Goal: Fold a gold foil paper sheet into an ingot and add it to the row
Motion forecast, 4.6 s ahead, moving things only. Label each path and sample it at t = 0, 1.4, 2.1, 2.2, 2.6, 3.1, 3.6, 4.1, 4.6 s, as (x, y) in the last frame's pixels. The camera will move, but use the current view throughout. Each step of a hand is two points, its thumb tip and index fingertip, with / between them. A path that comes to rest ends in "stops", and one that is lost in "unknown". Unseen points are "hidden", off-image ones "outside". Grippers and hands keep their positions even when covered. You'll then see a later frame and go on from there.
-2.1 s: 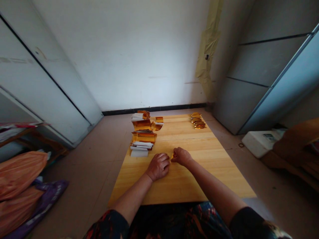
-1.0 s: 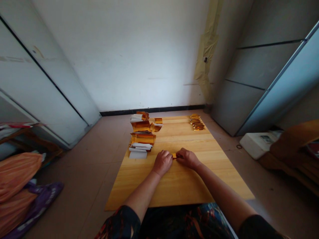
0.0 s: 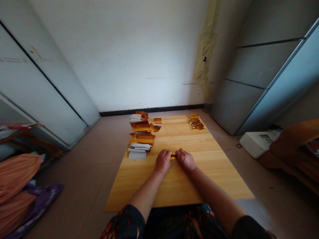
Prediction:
folded gold foil ingot: (173, 155) (173, 156) (180, 150) (190, 144) (202, 134) (201, 131) stops
left hand: (168, 156)/(171, 156) (167, 158)/(171, 154) (170, 159)/(171, 150) (170, 159)/(171, 150) (168, 159)/(170, 153) (167, 161)/(170, 157) (167, 161)/(170, 160) stops
right hand: (177, 155)/(177, 156) (179, 154)/(180, 156) (189, 148)/(189, 151) (197, 144)/(197, 147) (209, 135)/(209, 137) (207, 132)/(208, 135) (206, 132)/(206, 133) (201, 136)/(202, 137) (200, 135)/(201, 134)

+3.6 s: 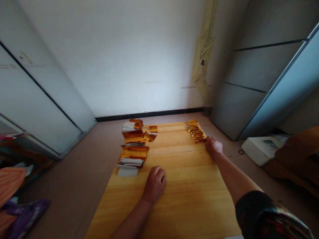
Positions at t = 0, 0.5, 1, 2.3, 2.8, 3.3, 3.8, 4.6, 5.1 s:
white-backed gold foil sheet: hidden hidden hidden hidden (140, 156) (138, 155) (136, 159) (164, 171) (169, 175)
left hand: (163, 177)/(167, 175) (163, 177)/(167, 176) (163, 177)/(167, 176) (141, 157)/(142, 159) (135, 153)/(139, 149) (132, 152)/(136, 152) (132, 148)/(134, 145) (150, 165)/(150, 161) (157, 181)/(162, 177)
right hand: (207, 141)/(207, 141) (201, 146)/(201, 146) (200, 144)/(200, 143) (166, 168)/(168, 170) (167, 168)/(168, 170) (167, 167)/(168, 170) (166, 169)/(166, 172) (173, 182)/(169, 165) (175, 163)/(172, 153)

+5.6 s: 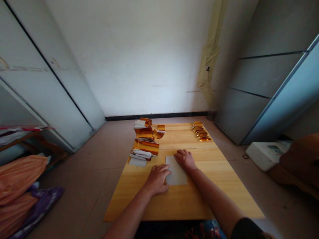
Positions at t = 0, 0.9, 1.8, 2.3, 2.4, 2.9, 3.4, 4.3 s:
white-backed gold foil sheet: (176, 171) (175, 160) (174, 171) (175, 170) (175, 171) (176, 172) (176, 175) (176, 164)
left hand: (167, 184)/(172, 174) (169, 162)/(169, 166) (170, 176)/(174, 172) (170, 173)/(173, 166) (170, 173)/(173, 165) (171, 176)/(173, 172) (171, 179)/(173, 174) (168, 170)/(172, 166)
right hand: (176, 158)/(174, 156) (180, 160)/(178, 157) (181, 169)/(181, 172) (181, 168)/(182, 169) (181, 168)/(182, 168) (182, 167)/(182, 170) (183, 168)/(181, 171) (183, 163)/(180, 163)

